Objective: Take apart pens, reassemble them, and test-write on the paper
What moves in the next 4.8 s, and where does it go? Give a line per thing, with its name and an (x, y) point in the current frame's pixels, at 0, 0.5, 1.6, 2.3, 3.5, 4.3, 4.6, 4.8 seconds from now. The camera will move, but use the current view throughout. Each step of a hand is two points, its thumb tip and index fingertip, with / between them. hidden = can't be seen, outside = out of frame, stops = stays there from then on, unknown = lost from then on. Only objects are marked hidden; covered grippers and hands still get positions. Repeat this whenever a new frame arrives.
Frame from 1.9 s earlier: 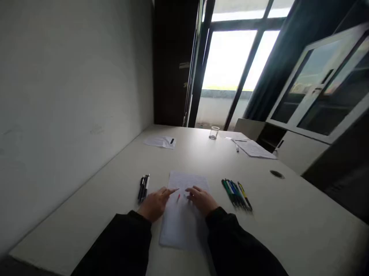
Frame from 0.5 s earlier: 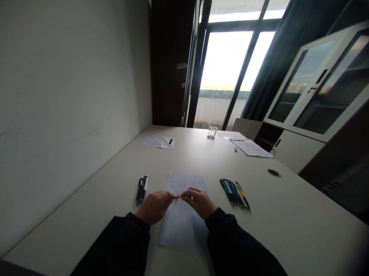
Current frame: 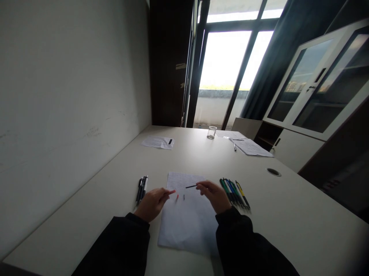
pink pen barrel: (170, 193) (170, 194) (170, 194) (182, 208) (205, 200) (203, 206) stops
thin pen refill: (193, 186) (198, 199) (191, 204) stops
left hand: (169, 197)/(174, 194) (169, 198)/(173, 196) (169, 198)/(174, 196) (180, 211)/(181, 208) (168, 202)/(171, 193) stops
right hand: (199, 185)/(197, 186) (203, 207)/(197, 205) (197, 212)/(192, 212) (190, 210)/(187, 208) (211, 211)/(212, 215) (214, 210)/(219, 221) (219, 209)/(222, 221) (218, 210)/(219, 220)

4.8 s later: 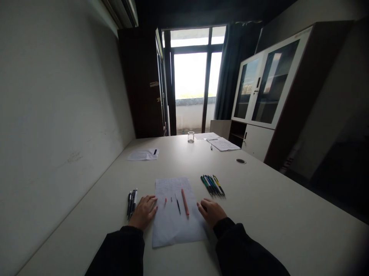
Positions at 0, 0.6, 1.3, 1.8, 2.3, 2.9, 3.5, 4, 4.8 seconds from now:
pink pen barrel: (185, 202) (185, 202) (185, 201) (184, 199) (182, 196) (171, 213) (165, 202) stops
thin pen refill: (178, 204) (178, 204) (178, 204) (178, 204) (178, 204) (178, 204) (178, 204) (181, 210) (191, 194)
left hand: (156, 206)/(159, 200) (156, 206)/(159, 200) (155, 205)/(159, 200) (155, 205)/(159, 200) (155, 206)/(159, 198) (164, 213)/(169, 206) (159, 205)/(162, 209) stops
right hand: (199, 203)/(202, 211) (199, 203)/(202, 211) (189, 208)/(193, 212) (188, 210)/(190, 213) (189, 206)/(191, 210) (182, 213)/(184, 213) (185, 206)/(176, 204) (184, 207)/(182, 210) (191, 196)/(188, 195)

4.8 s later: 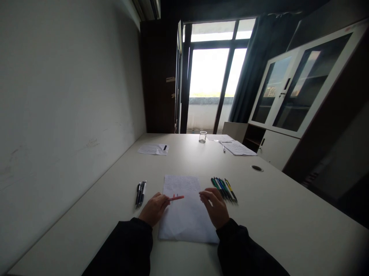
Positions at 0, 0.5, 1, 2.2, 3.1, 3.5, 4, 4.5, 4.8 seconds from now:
pink pen barrel: (175, 199) (175, 199) (175, 199) (176, 201) (169, 194) stops
thin pen refill: (202, 194) (201, 193) (189, 197) (187, 199) (182, 193) (180, 190) (180, 190) (180, 190) hidden
small pen spring: (178, 196) (178, 196) (178, 196) (178, 196) (182, 191) (184, 188) (183, 189) (183, 190) (180, 191)
right hand: (203, 196)/(200, 195) (206, 193)/(204, 192) (195, 202)/(193, 195) (193, 201)/(190, 199) (182, 197)/(182, 202) (187, 187)/(186, 187) (186, 188)/(186, 188) (186, 189)/(186, 189) (183, 191)/(183, 191)

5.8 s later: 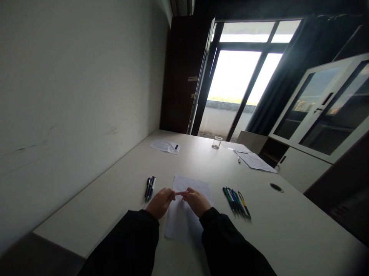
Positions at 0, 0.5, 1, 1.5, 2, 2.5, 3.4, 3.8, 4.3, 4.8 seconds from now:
pink pen barrel: (178, 193) (179, 193) (179, 194) (180, 195) (180, 195) (183, 197) (183, 197) (184, 198) (185, 201) (186, 202)
pink pen tip cone: (182, 199) (198, 192) (198, 193) (196, 194) (194, 195) (194, 197) hidden hidden hidden hidden
right hand: (184, 196)/(181, 199) (198, 192)/(197, 193) (199, 193)/(198, 193) (197, 195)/(195, 195) (195, 196)/(193, 196) (193, 196)/(192, 197) (194, 198)/(193, 199) (195, 199)/(193, 203) (196, 201)/(195, 208) (197, 204)/(195, 208)

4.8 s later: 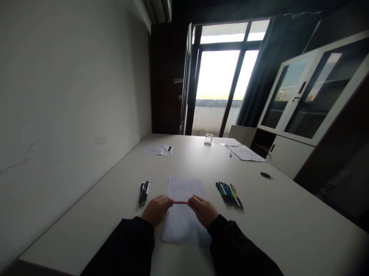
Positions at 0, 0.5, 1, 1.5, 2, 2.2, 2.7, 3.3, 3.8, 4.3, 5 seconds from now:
pink pen barrel: (179, 202) (180, 204) (182, 205) (181, 204) (181, 204) (181, 204) (182, 206) (183, 207) (182, 203) (181, 207) (199, 196)
right hand: (189, 202)/(189, 207) (191, 203)/(189, 205) (193, 204)/(191, 208) (192, 204)/(190, 207) (193, 204)/(191, 210) (192, 205)/(190, 207) (192, 205)/(192, 212) (192, 207)/(195, 215) (197, 202)/(195, 210) (188, 212)/(188, 212) (199, 202)/(198, 184)

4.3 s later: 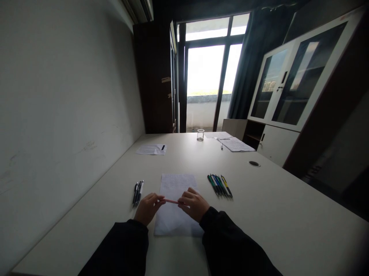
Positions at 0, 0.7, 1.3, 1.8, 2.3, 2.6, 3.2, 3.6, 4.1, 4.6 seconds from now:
pink pen barrel: (172, 202) (187, 188) (204, 182) (205, 181) (208, 180) (207, 182) (210, 188) (202, 181) (179, 177) (177, 180)
pink pen tip cone: hidden hidden (198, 194) (198, 194) (200, 191) (200, 193) (195, 187) (185, 186) (175, 184) (166, 183)
left hand: (165, 201)/(165, 199) (161, 198)/(162, 194) (161, 198)/(162, 199) (161, 198)/(161, 200) (161, 198)/(162, 200) (161, 198)/(161, 201) (165, 204)/(169, 197) (166, 206)/(170, 197) (164, 201)/(170, 196) (164, 198)/(172, 191)
right hand: (179, 205)/(179, 205) (188, 195)/(186, 178) (203, 181)/(212, 168) (203, 181)/(211, 168) (206, 180)/(216, 167) (206, 181)/(215, 167) (203, 181)/(206, 186) (190, 175)/(186, 177) (167, 177)/(167, 179) (166, 180)/(169, 184)

